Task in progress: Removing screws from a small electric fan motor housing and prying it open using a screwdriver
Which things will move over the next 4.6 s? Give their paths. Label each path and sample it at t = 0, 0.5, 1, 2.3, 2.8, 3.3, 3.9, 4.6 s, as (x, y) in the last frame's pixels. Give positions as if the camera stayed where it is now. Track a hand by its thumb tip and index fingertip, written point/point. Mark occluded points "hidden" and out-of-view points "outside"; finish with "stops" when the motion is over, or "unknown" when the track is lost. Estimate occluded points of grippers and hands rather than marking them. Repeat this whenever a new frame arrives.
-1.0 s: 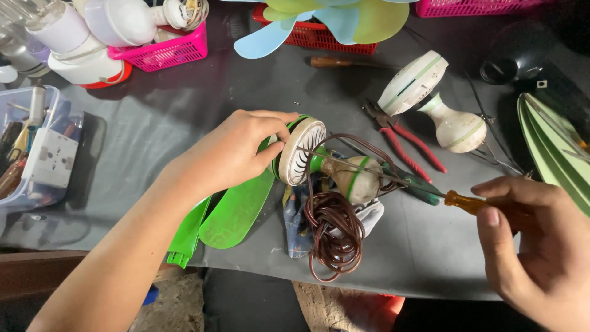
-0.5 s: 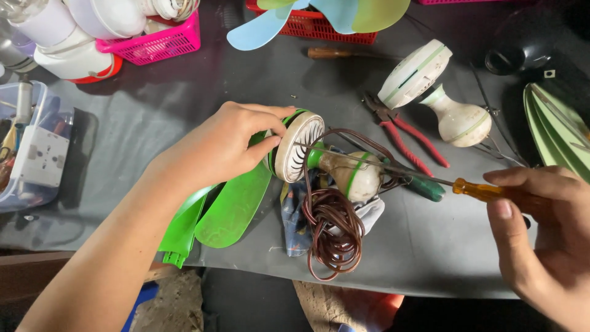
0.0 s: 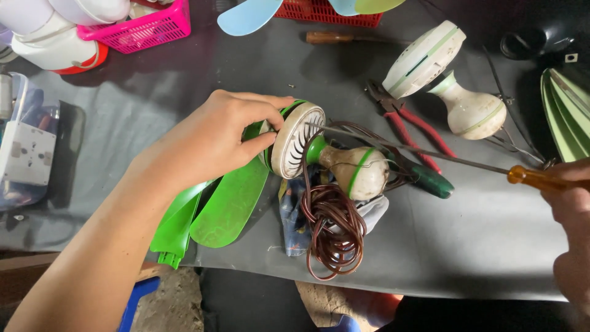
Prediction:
long orange-handled screwdriver: (450, 170) (454, 164) (451, 170) (460, 172) (446, 182) (441, 190) (414, 186) (429, 185)
green and cream fan motor housing with brown cord: (321, 152) (319, 152) (319, 155) (318, 160) (316, 164) (314, 168) (309, 164) (316, 162)
left hand: (273, 136)/(276, 142) (270, 135)/(268, 143) (272, 137)/(279, 143) (269, 144)/(282, 147) (269, 148)/(278, 150) (267, 146)/(275, 159) (263, 149)/(257, 158) (265, 140)/(273, 150)

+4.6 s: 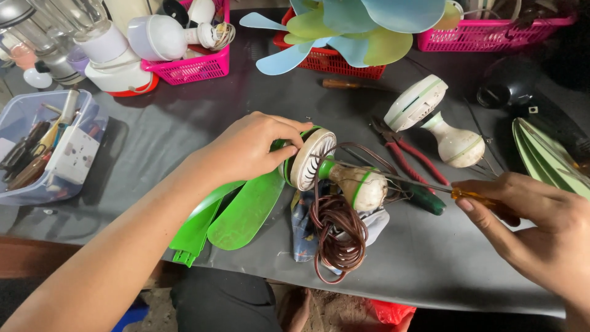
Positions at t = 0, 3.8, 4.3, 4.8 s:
long orange-handled screwdriver: (424, 185) hidden hidden (430, 239)
left hand: (292, 150)/(298, 158) (303, 137)/(312, 144) (301, 138)/(310, 144) (307, 139)/(314, 145)

